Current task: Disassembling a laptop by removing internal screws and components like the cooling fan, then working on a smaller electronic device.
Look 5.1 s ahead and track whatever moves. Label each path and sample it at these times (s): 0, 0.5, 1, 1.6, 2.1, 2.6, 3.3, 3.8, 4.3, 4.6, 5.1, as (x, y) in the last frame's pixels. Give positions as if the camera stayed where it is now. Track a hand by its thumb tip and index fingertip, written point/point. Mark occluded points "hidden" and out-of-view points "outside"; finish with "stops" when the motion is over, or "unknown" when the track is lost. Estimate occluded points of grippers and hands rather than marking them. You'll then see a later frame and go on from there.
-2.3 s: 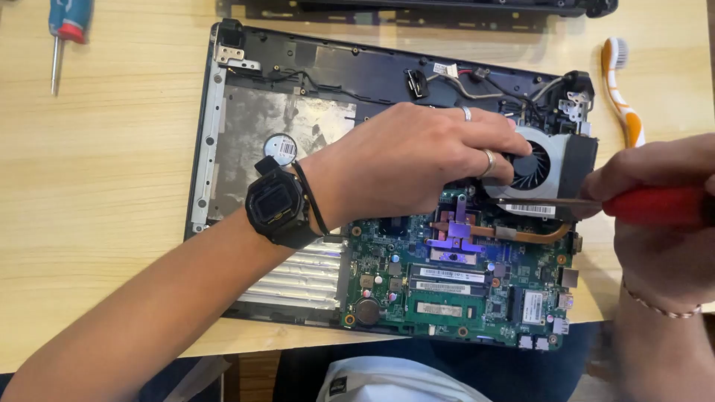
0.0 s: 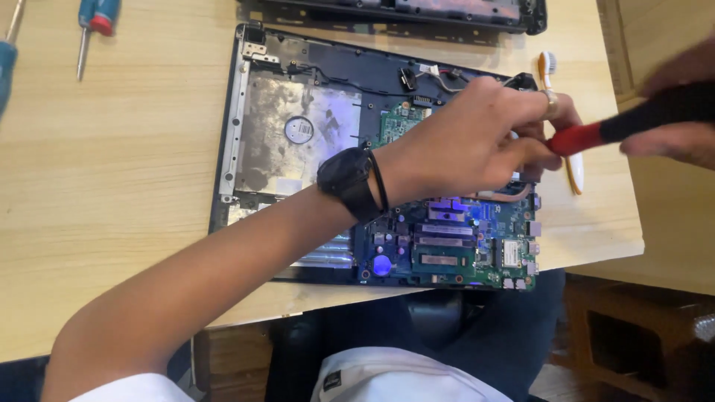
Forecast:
red and black screwdriver: (603, 132) (592, 132) (620, 116) (585, 153) (585, 160) (615, 138) (602, 148) (609, 137) (624, 114) (632, 115) (621, 115)
left hand: (553, 152)/(577, 142) (557, 162)/(588, 146) (603, 157)/(616, 142) (584, 174)/(568, 175) (540, 146)/(562, 162) (602, 164)/(610, 141) (604, 186)/(614, 158) (596, 172)/(620, 136) (613, 158)/(624, 122) (600, 157)/(618, 117) (615, 173)/(623, 127)
right hand: (627, 176)/(631, 76) (574, 165)/(641, 100) (577, 125)/(661, 114) (566, 190)/(599, 155) (593, 189)/(624, 149) (601, 169)/(626, 114) (580, 166)/(622, 142) (584, 139)/(626, 120) (579, 139)/(624, 93) (592, 128)/(630, 92) (589, 92)/(642, 90)

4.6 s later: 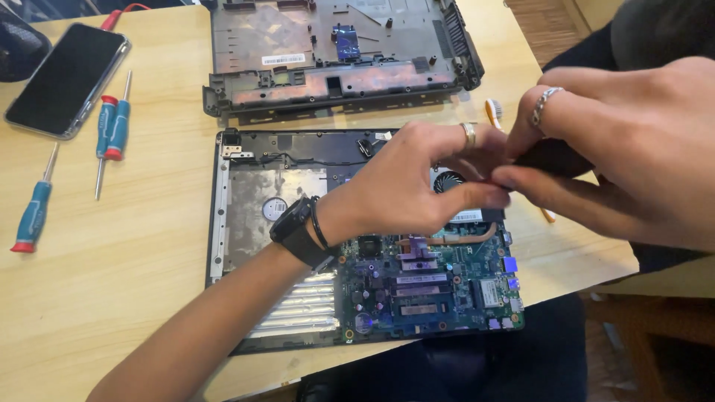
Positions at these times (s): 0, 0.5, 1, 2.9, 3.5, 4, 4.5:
red and black screwdriver: (531, 163) (523, 165) (551, 174) (516, 180) (513, 181) (524, 169) (535, 167)
left hand: (510, 204)/(521, 166) (524, 217)/(526, 174) (529, 208)/(537, 180) (491, 197)/(508, 181) (481, 196)/(518, 185) (514, 210)/(514, 181) (508, 208)/(527, 175)
right hand: (504, 178)/(528, 144) (494, 148)/(540, 139) (505, 191)/(561, 156) unknown

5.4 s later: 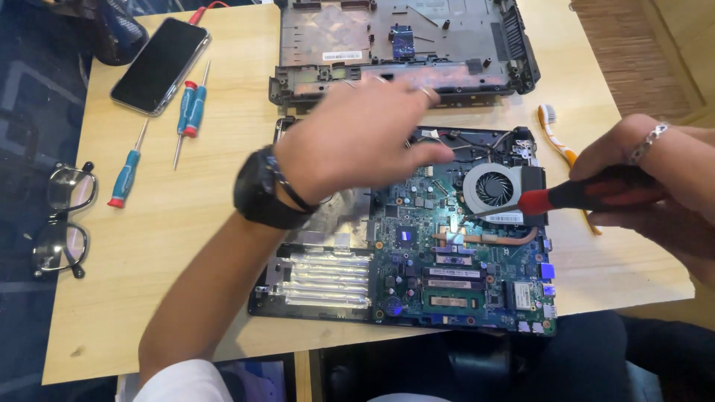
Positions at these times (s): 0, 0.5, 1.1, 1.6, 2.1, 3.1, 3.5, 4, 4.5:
red and black screwdriver: (564, 197) (554, 201) (558, 196) (556, 202) (551, 178) (546, 168) (570, 167) (653, 171) (713, 175)
left hand: (459, 143)/(425, 120) (236, 28)/outside (510, 194)/(526, 110) (555, 228)/(558, 225) (546, 207)/(573, 170) (539, 195)/(557, 180) (544, 193)/(562, 183) (524, 154)/(548, 124) (438, 40)/(449, 36)
right hand: (581, 217)/(582, 172) (553, 225)/(606, 186) (569, 215)/(584, 170) (557, 231)/(550, 189) (561, 197)/(563, 160) (542, 205)/(547, 140) (529, 209)/(616, 160) unknown

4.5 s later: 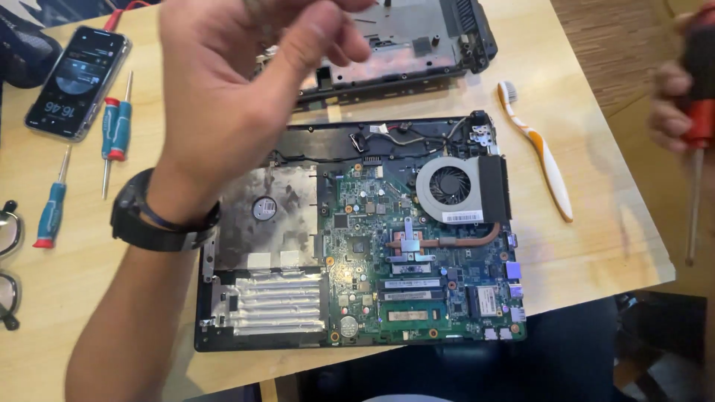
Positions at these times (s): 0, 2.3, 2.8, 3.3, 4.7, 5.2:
red and black screwdriver: (699, 134) hidden hidden hidden (513, 25) (558, 51)
large black laptop bottom cover with blue sticker: (391, 39) hidden hidden (344, 90) (361, 5) outside

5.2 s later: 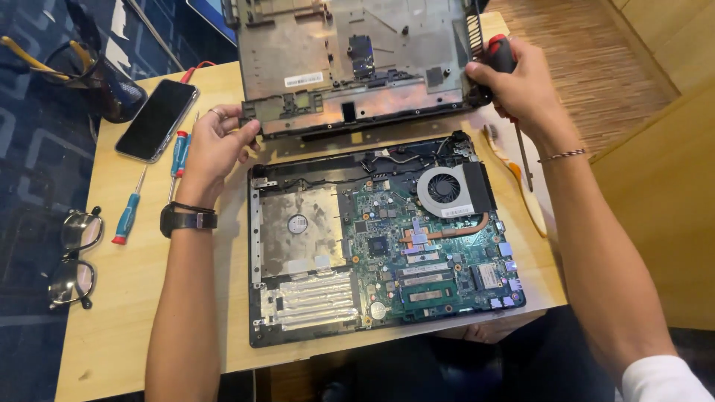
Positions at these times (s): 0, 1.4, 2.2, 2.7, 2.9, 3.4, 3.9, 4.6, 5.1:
red and black screwdriver: (509, 89) (581, 116) (509, 161) (503, 180) (498, 191) (504, 205) (499, 205) (508, 184) (502, 181)
large black laptop bottom cover with blue sticker: (357, 54) (376, 195) (385, 193) (385, 215) (384, 222) (386, 226) (387, 224) (385, 225) (377, 230)
large laptop with green motherboard and fan: (380, 237) (380, 237) (380, 237) (380, 237) (380, 237) (404, 320) (406, 322) (406, 321) (400, 328)
left hand: (257, 122)/(248, 113) (232, 189)/(227, 164) (280, 190)/(247, 187) (264, 221)/(239, 215) (268, 230)/(244, 223) (277, 248)/(247, 232) (274, 255)/(248, 234) (275, 226)/(243, 229) (264, 223)/(252, 219)
right hand: (469, 66)/(481, 63) (505, 130)/(493, 116) (479, 176)/(499, 170) (481, 195)/(496, 185) (483, 205)/(475, 165) (484, 218)/(479, 178) (481, 214)/(477, 176) (469, 200)/(486, 190) (468, 201)/(491, 212)

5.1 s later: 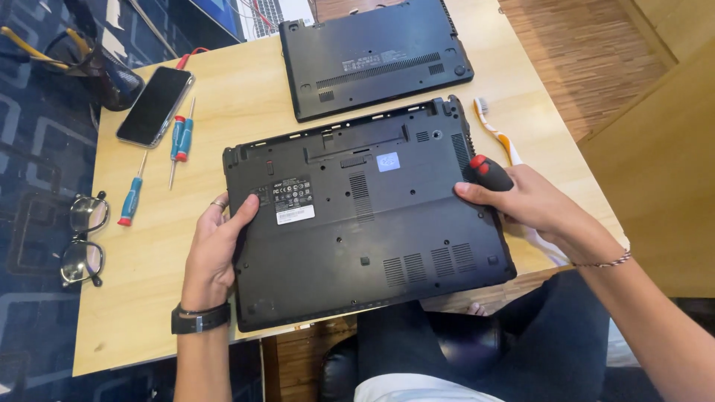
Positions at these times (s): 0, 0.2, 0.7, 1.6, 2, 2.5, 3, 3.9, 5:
red and black screwdriver: (493, 175) (497, 173) (491, 173) (451, 31) (466, 57) (513, 179) (494, 181) (494, 46) (478, 57)
large black laptop bottom cover with blue sticker: (364, 210) (366, 203) (365, 204) (365, 205) (367, 201) (370, 251) (372, 269) (372, 270) (376, 227)
large laptop with green motherboard and fan: (375, 305) (374, 300) (374, 295) (373, 293) (376, 285) (376, 270) (380, 276) (371, 276) (385, 235)
black Lenovo laptop base with long vent: (374, 58) (374, 58) (374, 58) (360, 49) (363, 39) (365, 179) (365, 186) (359, 189) (363, 161)
small black laptop with white stickers: hidden hidden hidden hidden hidden outside outside (377, 47) (353, 41)
left hand: (257, 191)/(250, 187) (255, 183)/(249, 181) (260, 191)/(227, 168) (258, 192)/(228, 168) (260, 183)/(256, 171) (215, 162)/(241, 169) (270, 187)/(249, 175) (258, 188)/(254, 169) (269, 158)/(265, 150)
right hand: (456, 191)/(480, 206) (456, 187)/(485, 205) (461, 182)/(484, 187) (409, 60)/(454, 50) (426, 21)/(451, 29) (461, 164)/(475, 179) (462, 198)/(496, 209) (431, 45)/(470, 39) (431, 9)/(465, 26)

